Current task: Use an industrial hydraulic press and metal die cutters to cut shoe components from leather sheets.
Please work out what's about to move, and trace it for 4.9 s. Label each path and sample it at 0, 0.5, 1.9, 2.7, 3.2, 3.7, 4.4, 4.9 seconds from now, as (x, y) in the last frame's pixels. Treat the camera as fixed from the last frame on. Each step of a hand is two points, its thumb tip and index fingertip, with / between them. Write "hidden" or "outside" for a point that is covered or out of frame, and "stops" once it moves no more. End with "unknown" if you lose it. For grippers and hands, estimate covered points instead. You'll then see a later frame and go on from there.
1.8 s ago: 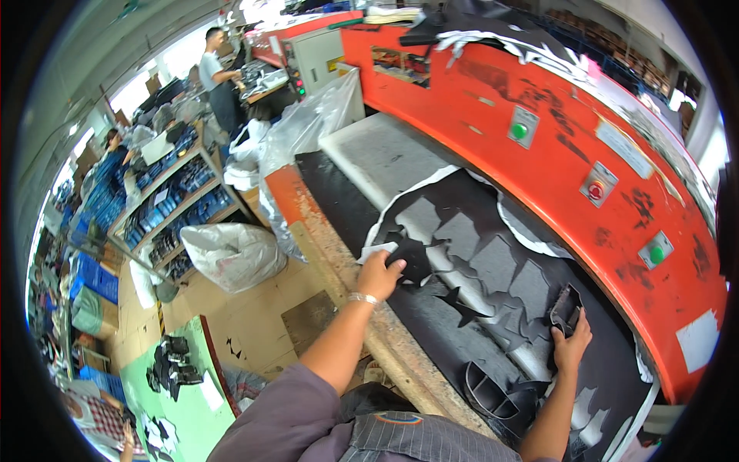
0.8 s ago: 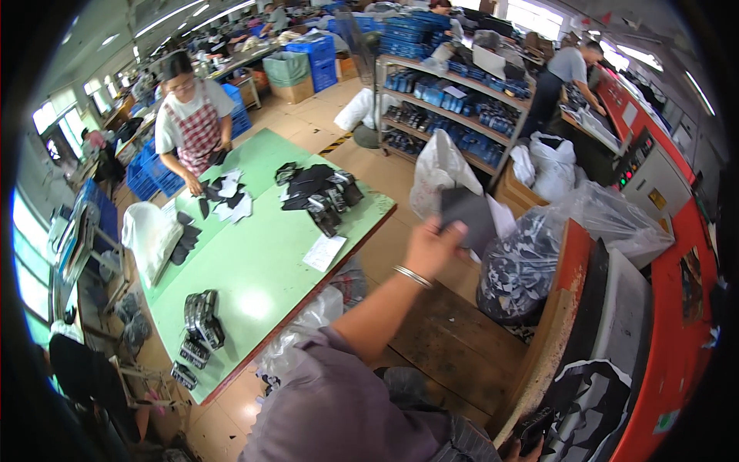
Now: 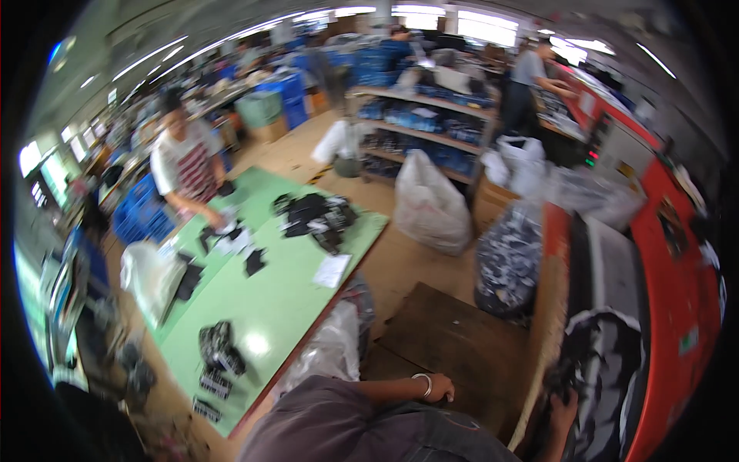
angular metal cutting die: (560, 379) (602, 439) (606, 433) hidden hidden (622, 429) (613, 443) outside
sliding press table with grey cutting board: (589, 335) (589, 335) (589, 335) (589, 335) (577, 407) (538, 409) stops
left hand: (446, 398)/(447, 396) (569, 350)/(569, 350) (600, 415)/(615, 410) (677, 326)/(669, 324) (583, 403)/(582, 401) (604, 418)/(600, 418) (604, 446)/(619, 444) (607, 431)/(611, 427)
right hand: (553, 400)/(569, 387) (590, 443)/(596, 450) (586, 447)/(603, 450) unknown

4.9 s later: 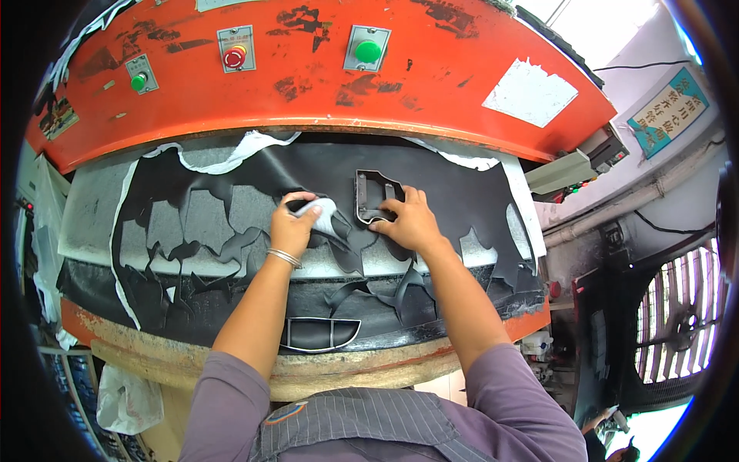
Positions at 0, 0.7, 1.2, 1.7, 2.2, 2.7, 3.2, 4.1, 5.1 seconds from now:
angular metal cutting die: (378, 196) (378, 209) (380, 205) (396, 218) (407, 360) (347, 407) outside outside outside
black cut leather piece: (318, 215) (231, 317) (231, 317) (256, 307) (217, 301) outside outside outside hidden
left hand: (314, 210)/(307, 200) (341, 252)/(324, 214) (350, 253)/(336, 217) (240, 310)/(208, 286) (220, 359)/(216, 353) outside outside outside outside
right hand: (378, 228)/(386, 208) (398, 250)/(410, 204) (403, 251)/(412, 204) (410, 246)/(420, 210) (441, 350)/(433, 332) (386, 379)/(370, 368) outside outside (174, 425)/(175, 419)

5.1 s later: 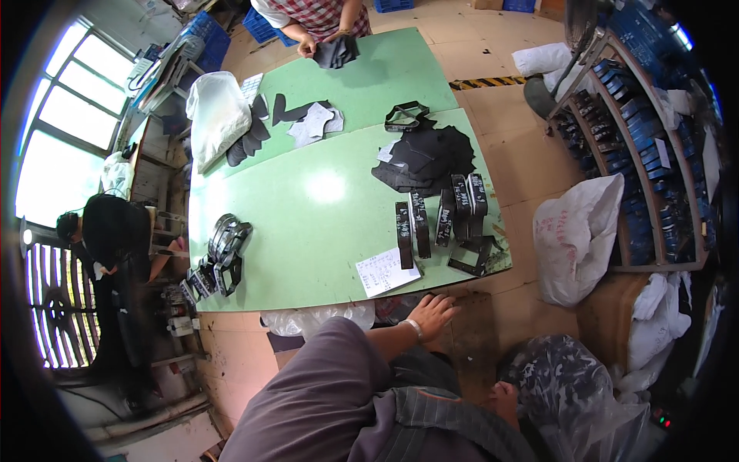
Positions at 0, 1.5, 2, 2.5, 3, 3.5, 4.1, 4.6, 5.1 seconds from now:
angular metal cutting die: (229, 274) (225, 255) (329, 365) outside outside outside outside outside outside
sliding press table with grey cutting board: outside outside outside outside (420, 458) stops
left hand: (442, 322)/(454, 306) (231, 264)/(220, 253) (314, 360)/(323, 346) outside outside outside outside outside outside
right hand: (496, 386)/(495, 384) outside outside outside outside outside outside outside outside

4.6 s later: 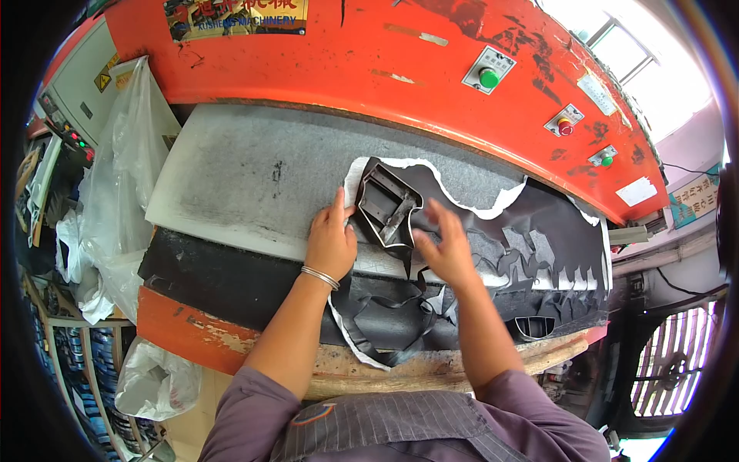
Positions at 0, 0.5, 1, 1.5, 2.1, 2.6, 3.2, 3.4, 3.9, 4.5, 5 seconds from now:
large black leather sheet with cutouts: (491, 254) (491, 254) (491, 254) (491, 254) (483, 246) (474, 253) (492, 253) stops
sliding press table with grey cutting board: (398, 277) (398, 277) (398, 277) (398, 277) (398, 277) (398, 277) (398, 277) (398, 277) (398, 277) (421, 260) (425, 278)
left hand: (348, 227)/(338, 187) (341, 220)/(321, 179) (348, 223)/(341, 184) (342, 230)/(341, 194) (345, 182)/(353, 143) (342, 179)/(354, 147) (341, 180)/(352, 144) (333, 187)/(335, 160) (567, 210)/(542, 214) (385, 366)/(378, 360) (379, 280)/(376, 267)
right hand: (414, 232)/(426, 199) (406, 183)/(406, 181) (420, 213)/(424, 220) (392, 256)/(427, 210) (391, 257)/(438, 206) (403, 254)/(427, 201) (403, 256)/(428, 204) (472, 263)/(509, 215) (657, 228)/(659, 234) (421, 372)/(431, 359) (397, 281)/(410, 223)

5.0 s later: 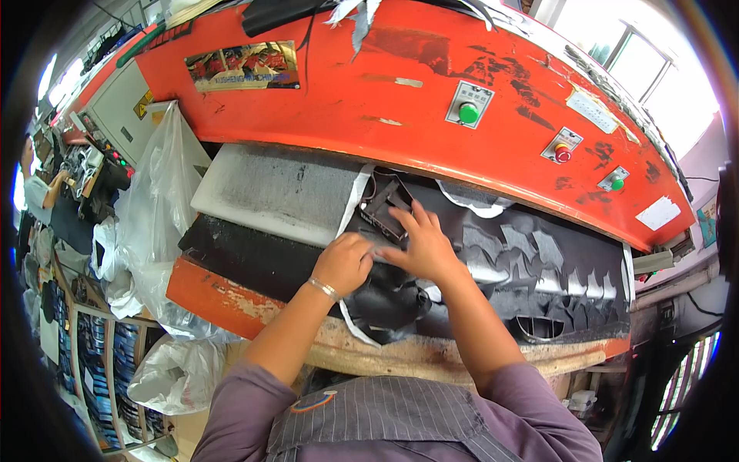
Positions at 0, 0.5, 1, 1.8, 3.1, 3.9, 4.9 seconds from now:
angular metal cutting die: (387, 206) (466, 211) (391, 288) (353, 283) (280, 282) stops
half-moon metal cutting die: (539, 328) (539, 328) (539, 328) (539, 328) (508, 300) (426, 215) (436, 225)
black cut leather piece: hidden (452, 205) (382, 279) hidden (221, 238) hidden hidden
left hand: (371, 260)/(370, 251) (379, 249)/(378, 228) (379, 290)/(385, 258) (329, 293)/(350, 281) (241, 250)/(236, 238) (400, 243)/(392, 206) (400, 363)/(388, 362)
right hand: (384, 261)/(396, 217) (461, 231)/(466, 199) (389, 330)/(395, 277) (344, 317)/(362, 270) (517, 332)/(529, 300) (431, 250)/(446, 217) (457, 370)/(468, 342)

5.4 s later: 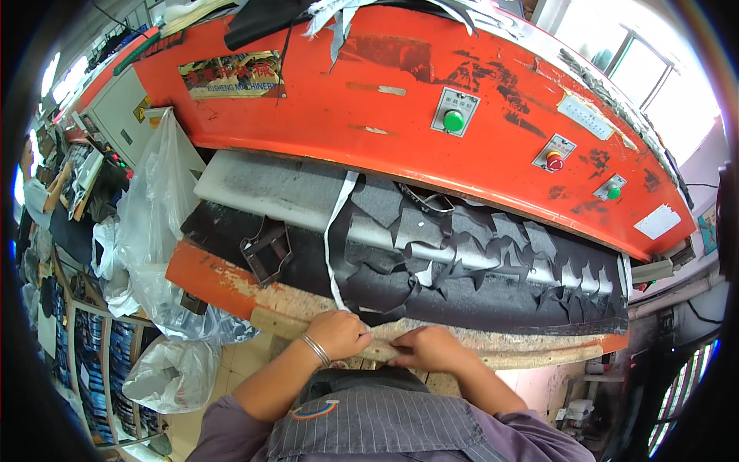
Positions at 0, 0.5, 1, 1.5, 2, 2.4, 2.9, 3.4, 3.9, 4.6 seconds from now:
angular metal cutting die: (267, 252) (267, 252) (271, 253) (266, 251) (266, 251) (281, 261) (292, 281) (337, 254) (520, 258) (556, 302)
half-moon metal cutting die: (425, 200) (461, 174) (426, 312) (428, 318) (428, 318) (427, 316) (405, 316) (420, 307) (432, 299) (432, 299)
white half-moon leather piece: hidden (453, 190) (439, 250) (431, 254) (504, 321) (501, 312) stops
left hand: (369, 335)/(355, 337) (401, 246)/(400, 216) (253, 249)/(245, 243) (407, 213)/(413, 197) (420, 216)/(419, 199) (306, 287)/(292, 277) (291, 314)/(279, 311) (353, 272)/(334, 244) (318, 235)/(303, 210) (550, 253)/(550, 245)
right hand: (395, 352)/(399, 332) (454, 183)/(463, 173) (425, 340)/(434, 307) (423, 239)/(451, 214) (497, 305)/(501, 270) (445, 351)/(439, 314) (413, 332)/(401, 299) (360, 260)/(364, 252) (516, 277)/(521, 267) (565, 298)/(565, 288)

